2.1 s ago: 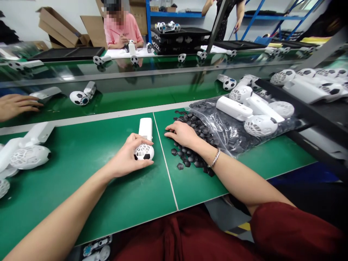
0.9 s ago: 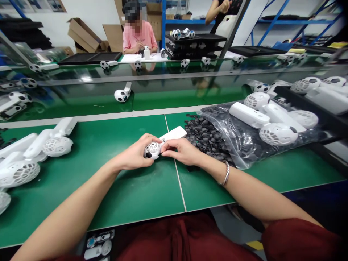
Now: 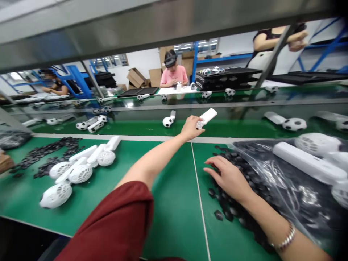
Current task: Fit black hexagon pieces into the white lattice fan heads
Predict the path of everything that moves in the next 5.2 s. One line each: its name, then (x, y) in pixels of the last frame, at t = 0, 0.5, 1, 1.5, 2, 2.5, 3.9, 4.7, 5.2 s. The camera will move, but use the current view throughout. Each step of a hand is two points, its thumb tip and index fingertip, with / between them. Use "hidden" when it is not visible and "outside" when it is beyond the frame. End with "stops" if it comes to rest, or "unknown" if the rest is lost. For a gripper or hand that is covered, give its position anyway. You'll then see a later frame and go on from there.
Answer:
white soccer-ball handheld fan: (205, 119) (242, 130) stops
white soccer-ball handheld fan: (109, 153) (109, 153) (134, 164) (166, 168) (181, 179) (183, 178) (177, 177) (179, 177) (182, 177)
black hexagon piece: hidden hidden hidden hidden (190, 188) (186, 186) (176, 185) (177, 185) hidden
black hexagon piece: hidden hidden hidden hidden hidden hidden (191, 188) (189, 188) (182, 194)
left hand: (200, 132)/(200, 123) (149, 155)/(149, 140) (142, 176)/(140, 161) (175, 186)/(175, 165) (190, 194)/(186, 166) (191, 192)/(189, 170) (186, 193)/(188, 170) (188, 195)/(187, 172) (184, 199)/(194, 178)
right hand: (205, 167)/(204, 165) (211, 186)/(208, 183) (211, 187)/(208, 189) (213, 180)/(213, 185) (193, 188)/(195, 189) (187, 190)/(193, 181) (193, 189)/(193, 190) (210, 180)/(213, 179) (213, 183)/(209, 180)

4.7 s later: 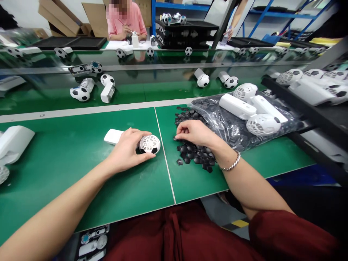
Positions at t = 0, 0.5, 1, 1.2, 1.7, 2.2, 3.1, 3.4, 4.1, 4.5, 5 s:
white soccer-ball handheld fan: (142, 143) (146, 141) (146, 142) (146, 140) (148, 141) (148, 141) (150, 137) stops
black hexagon piece: (154, 150) (147, 157) (145, 156) hidden hidden hidden hidden hidden hidden hidden hidden
black hexagon piece: hidden hidden (160, 150) (156, 153) (155, 154) (154, 153) (144, 151) (143, 151) hidden hidden hidden
black hexagon piece: hidden hidden hidden hidden hidden hidden hidden (160, 145) (154, 149) (151, 150) (151, 150)
left hand: (154, 156)/(151, 136) (150, 160)/(158, 140) (150, 160)/(158, 142) (159, 157)/(158, 142) (158, 157)/(158, 145) (156, 156)/(158, 145) (147, 155)/(153, 139) (147, 156)/(153, 140) (153, 154)/(152, 143) (150, 153)/(152, 145) (150, 153)/(152, 144)
right hand: (173, 138)/(176, 137) (176, 141)/(173, 139) (163, 150)/(160, 152) (160, 152)/(158, 154) (155, 156)/(161, 147) (153, 154)/(160, 147) (170, 139)/(168, 139) (161, 147)/(160, 145) (157, 149)/(156, 149) (152, 150)/(154, 150) (150, 149)/(156, 149)

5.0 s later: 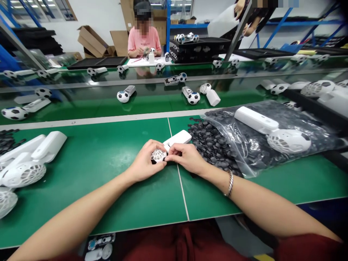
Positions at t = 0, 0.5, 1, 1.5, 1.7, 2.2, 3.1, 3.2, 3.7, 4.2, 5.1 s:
white soccer-ball handheld fan: (166, 149) (166, 147) (168, 146) (168, 146) (168, 146) (172, 144) (163, 92) stops
white soccer-ball handheld fan: (126, 94) (126, 94) (126, 94) (126, 94) (126, 94) (126, 94) (180, 87) (182, 85) (145, 132) (153, 134) (160, 151)
black hexagon piece: hidden hidden hidden hidden hidden hidden hidden hidden hidden (183, 139) (171, 156)
left hand: (164, 162)/(166, 153) (164, 160)/(167, 151) (165, 161)/(167, 152) (166, 160)/(168, 152) (165, 160)/(168, 152) (164, 155)/(165, 149) (181, 96)/(180, 89) (182, 91)/(181, 84) (151, 142)/(147, 126) (160, 144)/(152, 123) (162, 160)/(163, 136)
right hand: (164, 158)/(169, 158) (167, 156)/(166, 157) (167, 158)/(169, 160) (168, 156)/(168, 157) (168, 157)/(167, 158) (169, 156)/(173, 152) (202, 141)/(197, 138) (199, 138)/(194, 135) (186, 146)/(181, 147) (183, 141)/(180, 140) (173, 157)/(173, 157)

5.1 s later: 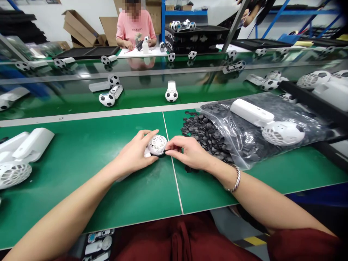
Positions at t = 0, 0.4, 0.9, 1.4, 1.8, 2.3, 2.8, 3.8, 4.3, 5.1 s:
black hexagon piece: (165, 152) (160, 151) (159, 152) (155, 155) (152, 154) hidden hidden hidden hidden hidden
black hexagon piece: hidden hidden hidden (175, 148) (166, 154) (163, 154) (163, 153) (160, 155) (153, 158) hidden
left hand: (156, 156)/(157, 131) (161, 154)/(160, 135) (156, 155)/(156, 135) (146, 151)/(161, 137) (160, 160)/(162, 136) (165, 155)/(161, 138) (166, 155)/(162, 139) (165, 159)/(160, 138) (158, 161)/(164, 141) (154, 160)/(165, 143)
right hand: (168, 152)/(167, 152) (165, 152)/(166, 153) (185, 138)/(186, 140) (178, 150)/(175, 150) (167, 155)/(167, 155) (166, 153)/(166, 155) (163, 156)/(167, 149) (173, 141)/(173, 139) (182, 139)/(182, 139) (174, 141)/(168, 142)

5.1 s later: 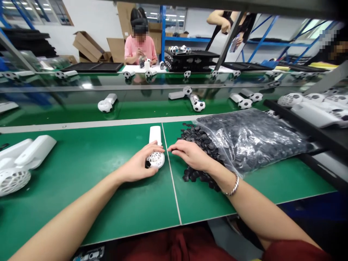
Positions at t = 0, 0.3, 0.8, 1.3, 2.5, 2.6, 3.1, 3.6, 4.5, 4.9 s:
white soccer-ball handheld fan: (156, 150) (155, 151) (156, 148) (162, 148) (161, 150) (162, 151) (159, 140) (133, 95) stops
white soccer-ball handheld fan: (107, 103) (107, 103) (107, 103) (107, 103) (107, 103) (107, 103) (107, 103) (172, 95) (151, 168) (157, 154)
black hexagon piece: (170, 150) (168, 155) (160, 162) (160, 163) hidden hidden hidden hidden hidden hidden
black hexagon piece: hidden hidden hidden hidden (162, 161) (161, 163) (154, 153) hidden hidden hidden
left hand: (153, 168)/(165, 153) (156, 168)/(164, 152) (161, 166)/(163, 149) (163, 167)/(164, 153) (159, 166)/(161, 152) (158, 167)/(162, 152) (152, 153)/(152, 143) (165, 109)/(171, 98) (143, 197)/(162, 160) (159, 161)/(152, 137)
right hand: (173, 151)/(167, 151) (169, 156)/(168, 157) (162, 162)/(165, 162) (180, 141)/(180, 141) (165, 161)/(162, 162) (163, 163)/(162, 163) (168, 155)/(170, 147) (182, 151)/(180, 153) (175, 148)/(171, 148) (176, 147)/(173, 144)

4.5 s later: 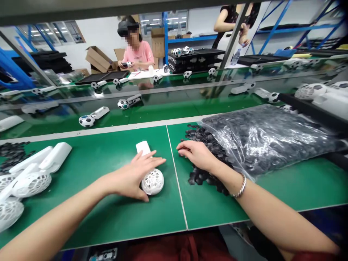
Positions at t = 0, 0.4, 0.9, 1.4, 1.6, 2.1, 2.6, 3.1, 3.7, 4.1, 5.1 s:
white soccer-ball handheld fan: (150, 173) (157, 157) (158, 162) (156, 162) (158, 162) (154, 161) (152, 159) (152, 158) (152, 158) (152, 158) (157, 153)
black hexagon piece: hidden hidden (172, 156) (167, 163) (168, 163) (159, 165) (154, 165) hidden hidden hidden hidden
black hexagon piece: hidden hidden hidden hidden hidden hidden (166, 165) (165, 163) (166, 163) (164, 163) (157, 167)
left hand: (148, 199)/(166, 163) (164, 164)/(157, 140) (166, 166)/(162, 145) (167, 165)/(164, 148) (166, 165)/(163, 146) (152, 164)/(161, 149) (166, 171)/(163, 149) (169, 166)/(163, 150) (168, 165)/(162, 150) (168, 165)/(162, 150) (163, 171)/(168, 153)
right hand: (180, 151)/(175, 151) (180, 149)/(178, 147) (173, 155)/(173, 156) (168, 163)/(171, 161) (172, 156)/(175, 155) (183, 156)/(183, 158) (168, 165)/(166, 166) (168, 162)/(167, 163) (168, 162)/(168, 163) (165, 162)/(168, 163) (179, 154)/(175, 154)

